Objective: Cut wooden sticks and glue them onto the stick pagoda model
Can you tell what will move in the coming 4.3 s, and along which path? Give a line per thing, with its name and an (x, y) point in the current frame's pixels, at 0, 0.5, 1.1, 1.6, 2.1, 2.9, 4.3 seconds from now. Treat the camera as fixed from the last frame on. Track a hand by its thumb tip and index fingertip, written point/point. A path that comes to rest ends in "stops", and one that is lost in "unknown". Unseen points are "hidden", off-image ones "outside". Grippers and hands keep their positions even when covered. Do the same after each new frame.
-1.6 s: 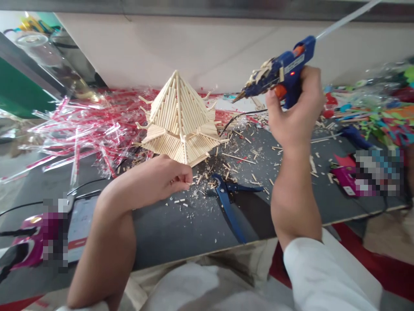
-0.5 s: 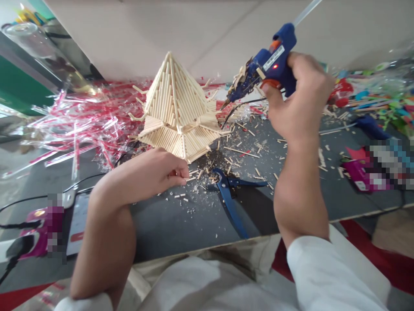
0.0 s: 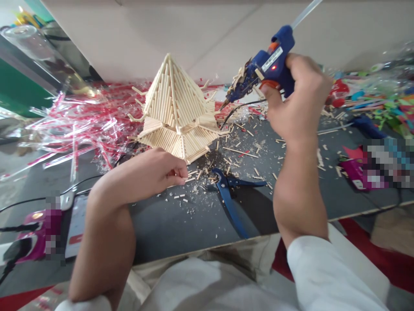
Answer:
blue hot glue gun: (267, 68) (267, 72) (249, 127) hidden hidden hidden (249, 139)
short wooden stick piece: hidden hidden hidden (212, 175) (209, 179) (209, 141) (233, 98)
left hand: (181, 178)/(183, 184) (182, 178)/(185, 184) (197, 172)/(200, 173) (209, 176)/(208, 180) (203, 175)/(197, 181) (197, 149)/(209, 147) (184, 152)/(186, 156)
right hand: (269, 85)/(267, 62) (268, 87)/(269, 65) (249, 134)/(257, 132) (219, 175)/(214, 185) (208, 181)/(209, 180) (211, 151)/(209, 142) (229, 98)/(238, 101)

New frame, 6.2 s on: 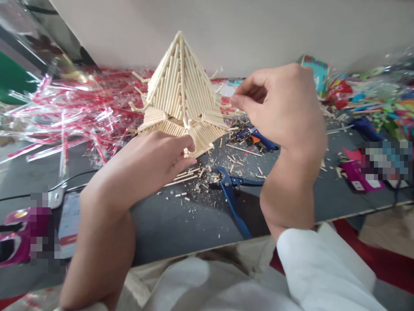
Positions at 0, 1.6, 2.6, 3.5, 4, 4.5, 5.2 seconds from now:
left hand: (192, 158)/(185, 159) (192, 163)/(190, 150) stops

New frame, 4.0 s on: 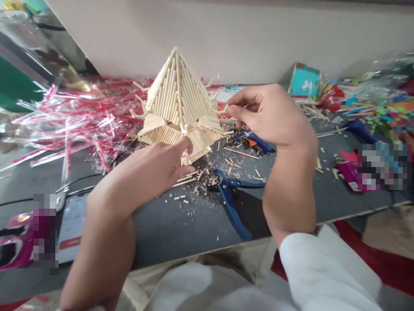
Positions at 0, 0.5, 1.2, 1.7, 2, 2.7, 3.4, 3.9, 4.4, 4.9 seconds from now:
short wooden stick piece: (224, 109) (223, 111) (222, 111) (222, 111) (223, 110) (223, 110) (226, 108) (226, 108) (227, 109) (240, 106)
right hand: (222, 112)/(223, 114) (222, 112)/(224, 112) (223, 107)/(220, 113) (222, 106)/(220, 114) (228, 107)/(223, 113) (226, 107)/(221, 115) (219, 116)/(225, 118) (221, 116)/(224, 118) (235, 115)/(231, 122) (237, 103)/(243, 105)

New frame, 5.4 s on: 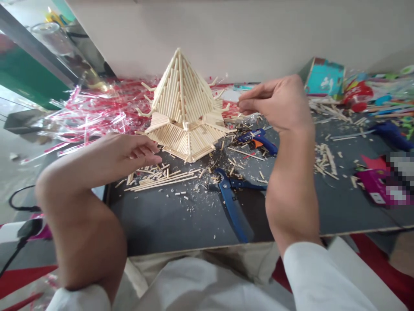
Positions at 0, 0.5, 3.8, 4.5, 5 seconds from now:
wooden stick pagoda model: (183, 107) (183, 107) hidden (173, 111) (179, 106)
right hand: (236, 103)/(241, 99) (232, 110)/(233, 107) (201, 175)/(200, 161) (211, 120)/(218, 119) (220, 111)/(223, 116)

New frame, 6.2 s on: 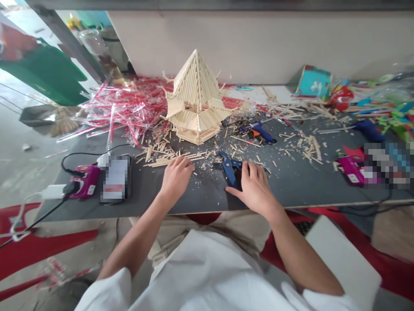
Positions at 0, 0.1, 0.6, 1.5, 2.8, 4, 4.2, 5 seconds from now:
blue-handled cutters: (232, 170) (231, 171) (236, 159) (219, 161) (220, 163) (219, 158) stops
left hand: (191, 169)/(195, 171) (190, 169)/(195, 169) (216, 150)/(214, 146) (212, 144)/(209, 150) (211, 147)/(209, 149) (215, 144)/(211, 147) (214, 144)/(211, 147) (212, 145)/(209, 149)
right hand: (228, 185)/(244, 163) (232, 181)/(243, 163) (237, 168)/(238, 170) (222, 170)/(221, 176) (220, 171)/(221, 173) (220, 170)/(219, 173) (220, 168)/(221, 177) (220, 168)/(221, 177)

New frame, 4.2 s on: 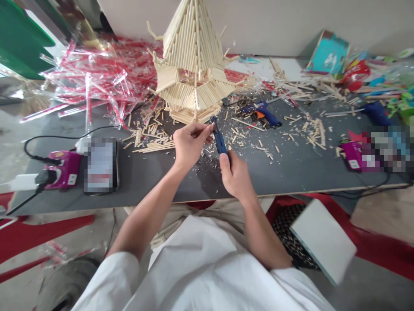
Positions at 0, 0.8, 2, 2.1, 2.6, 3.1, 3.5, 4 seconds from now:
blue-handled cutters: (220, 142) (220, 141) (234, 148) (232, 153) (231, 161) stops
left hand: (216, 125)/(212, 130) (212, 127)/(209, 131) (214, 122)/(210, 128) (218, 124)/(212, 129) (216, 124)/(210, 127) (211, 134)/(213, 124) (211, 136)/(217, 130) (207, 134)/(215, 130)
right hand: (221, 154)/(221, 163) (221, 154)/(221, 164) (230, 157)/(240, 156) (228, 160)/(241, 152) (216, 124)/(213, 121) (214, 128)/(214, 131) (212, 132)/(212, 136) (212, 132)/(212, 136)

